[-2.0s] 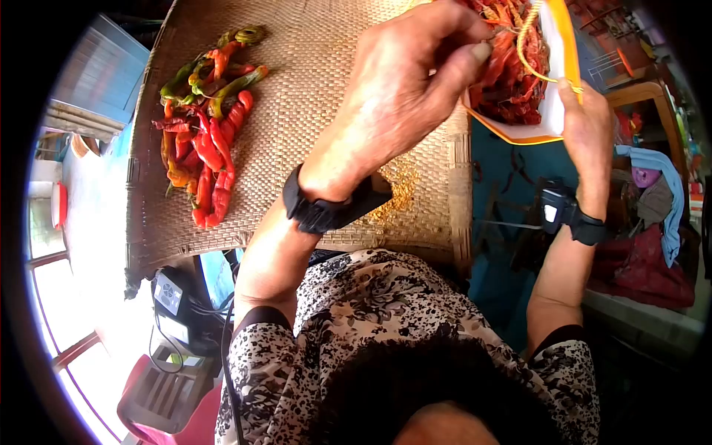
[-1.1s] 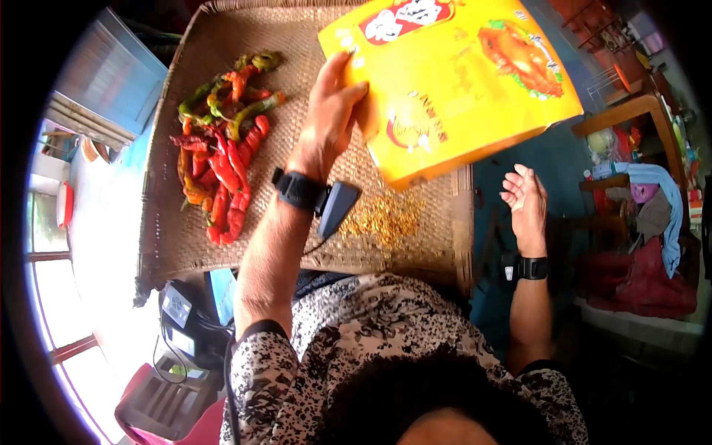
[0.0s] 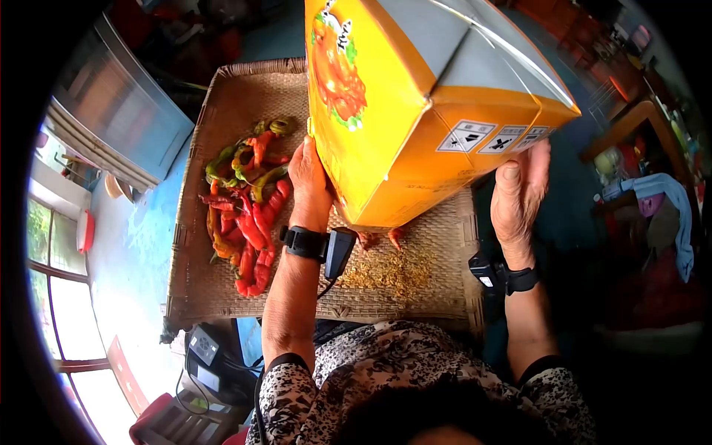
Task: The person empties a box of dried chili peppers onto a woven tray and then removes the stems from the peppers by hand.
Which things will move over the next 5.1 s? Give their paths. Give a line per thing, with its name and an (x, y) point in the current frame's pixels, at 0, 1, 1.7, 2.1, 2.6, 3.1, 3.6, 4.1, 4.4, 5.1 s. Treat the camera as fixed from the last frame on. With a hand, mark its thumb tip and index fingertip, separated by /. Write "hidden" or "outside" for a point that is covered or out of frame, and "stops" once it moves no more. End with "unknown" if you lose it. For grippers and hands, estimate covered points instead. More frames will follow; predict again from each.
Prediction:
yellow cardboard box: (417, 106) (499, 90) (502, 129) (494, 133) (510, 130) (520, 136) (558, 205) (552, 218) (549, 213) (486, 214)
pile of dried red chilies: (378, 237) (368, 184) stops
left hand: (308, 136)/(326, 132) (322, 62)/(344, 60) (474, 93)/(475, 85) (527, 149)/(528, 130) (519, 135)/(515, 118) (536, 206)/(547, 191) (406, 234)/(414, 234) (421, 255)/(437, 244) (421, 259)/(440, 250) (438, 273)/(455, 267)
right hand: (510, 162)/(513, 125) (558, 158)/(548, 122) (540, 199)/(514, 184) (546, 208)/(517, 186) (502, 226)/(542, 206) (523, 206)/(523, 199) (554, 232)/(556, 238) (538, 244)/(551, 248) (535, 242)/(549, 243) (491, 267)/(510, 249)

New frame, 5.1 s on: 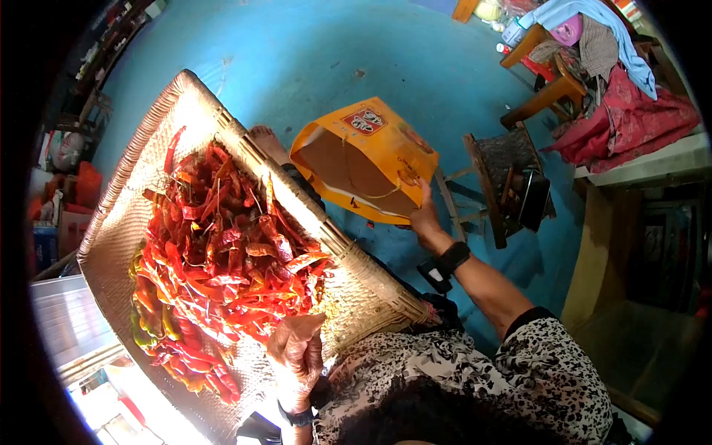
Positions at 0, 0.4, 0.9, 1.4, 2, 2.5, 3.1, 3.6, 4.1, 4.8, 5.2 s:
yellow cardboard box: (365, 159) (363, 122) (347, 115) (369, 159) (418, 110) stops
small dried red chili: hidden hidden hidden hidden (381, 194) (365, 198) (430, 79) (408, 104) stops
handful of dried red chilies: hidden (364, 204) (364, 204) (364, 204) (364, 204) (364, 204) (364, 204) (354, 216) (370, 216) (360, 197) (225, 119)
left hand: (314, 323)/(321, 313) (321, 325)/(327, 316) (320, 322)/(329, 309) (264, 316)/(262, 304) (186, 266)/(177, 252) unknown
right hand: (408, 206)/(417, 174) (428, 146)/(433, 122) (409, 140)/(404, 114) (437, 163)/(428, 144) (423, 148)/(430, 143) (370, 199)/(370, 194) (422, 88)/(425, 88) (358, 214)/(375, 202) (366, 220)/(383, 203) (353, 188)/(354, 184) (224, 101)/(226, 101)

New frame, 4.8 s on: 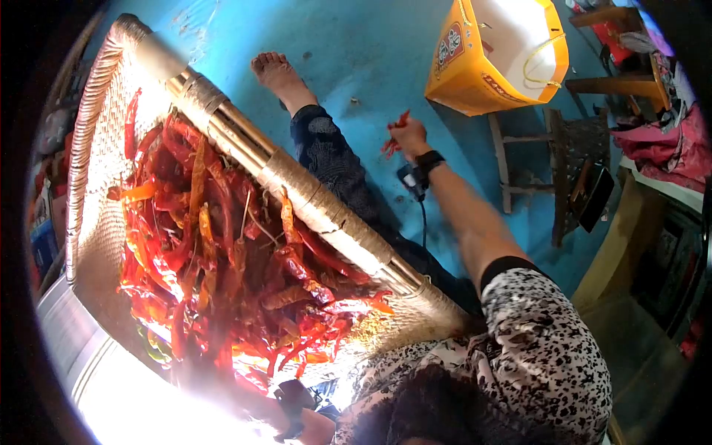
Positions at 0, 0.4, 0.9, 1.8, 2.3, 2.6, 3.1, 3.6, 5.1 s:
yellow cardboard box: (495, 56) (495, 56) (495, 56) (506, 44) (450, 100) (435, 119) (452, 170) stops
handful of dried red chilies: (395, 136) (183, 84) (166, 229) hidden hidden hidden hidden hidden hidden
left hand: (263, 55)/(263, 51) (215, 356)/(210, 352) (217, 357)/(213, 354) (230, 364)/(221, 360) (234, 384)/(224, 384) (260, 397)/(250, 398) (263, 388)/(252, 388) (325, 398)/(309, 393) outside
right hand: (390, 127)/(391, 123) (110, 132)/(127, 114) (400, 163)/(403, 164) (503, 34)/(506, 36) (453, 184)/(451, 184) (451, 199)/(448, 193) (451, 292)/(447, 278) (334, 365)/(325, 366) outside

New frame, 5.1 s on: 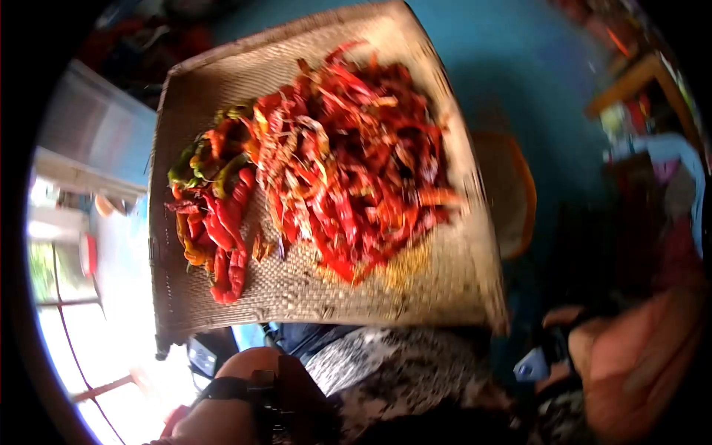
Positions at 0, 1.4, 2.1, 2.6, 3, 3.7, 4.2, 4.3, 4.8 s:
dried red chili: hidden (321, 142) (361, 203) hidden hidden hidden hidden hidden hidden
dried red chili: hidden hidden hidden (328, 215) (337, 228) (367, 240) (523, 156) hidden hidden

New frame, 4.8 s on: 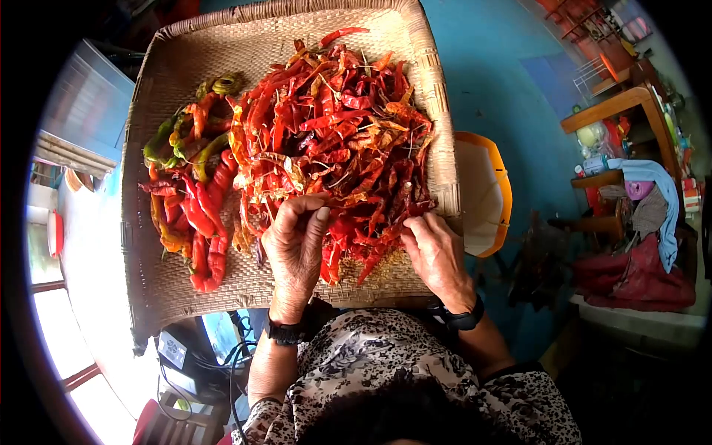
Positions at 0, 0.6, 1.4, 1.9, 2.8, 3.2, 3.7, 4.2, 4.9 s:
dried red chili: (398, 230) (375, 256) hidden hidden hidden hidden hidden hidden hidden
dried red chili: (328, 204) (337, 215) (380, 240) (468, 202) hidden hidden hidden hidden hidden
dried red chili: hidden hidden hidden hidden (408, 224) (401, 245) (469, 170) hidden hidden
dried red chili with pale patch: hidden hidden hidden hidden (370, 230) (365, 229) (392, 237) (495, 188) hidden
left hand: (324, 207)/(323, 201) (318, 215)/(330, 198) (372, 241)/(376, 224) (372, 248)/(374, 242) (366, 243)/(361, 244) (365, 242)/(360, 243) (381, 254)/(376, 253) (374, 263)/(377, 246) (352, 256)/(352, 251)
right hand: (411, 235)/(412, 225) (403, 246)/(404, 240) (393, 245)/(395, 238) (428, 243)/(436, 227) (421, 229)/(420, 214) (426, 250)/(427, 247) (395, 254)/(402, 242) (502, 183)/(508, 173) (397, 249)/(396, 247)

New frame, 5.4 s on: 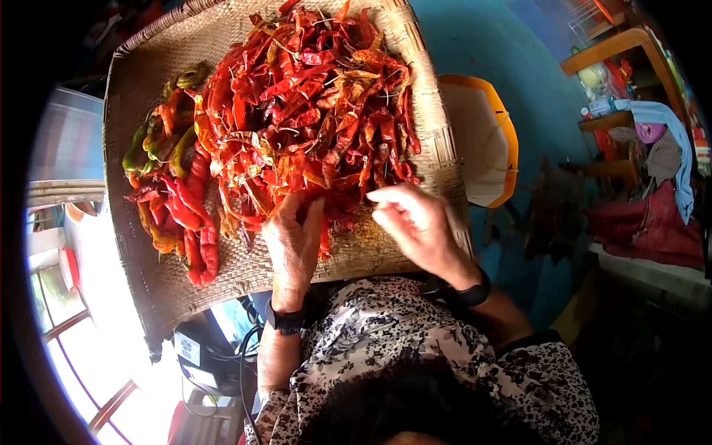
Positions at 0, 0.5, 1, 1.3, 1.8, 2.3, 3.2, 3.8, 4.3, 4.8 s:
dried red chili: (320, 222) (338, 218) (466, 135) hidden hidden hidden hidden hidden hidden hidden
dried red chili: hidden hidden hidden hidden (341, 211) (338, 213) (349, 239) hidden hidden hidden
left hand: (317, 199)/(310, 193) (336, 221)/(331, 219) (339, 213)/(334, 192) (349, 197)/(345, 187) (329, 207)/(327, 199) (330, 218)/(328, 203) (355, 246)/(349, 239) (359, 223)/(355, 214) (334, 224)/(332, 222) (337, 232)/(333, 230)
right hand: (379, 206)/(373, 188) (353, 236)/(354, 227) (474, 150)/(452, 139) (375, 213)/(373, 195) (357, 216)/(357, 198) (382, 226)/(390, 229) (357, 246)/(356, 233) (445, 168)/(433, 157) (406, 198)/(402, 181) (408, 200)/(403, 182)

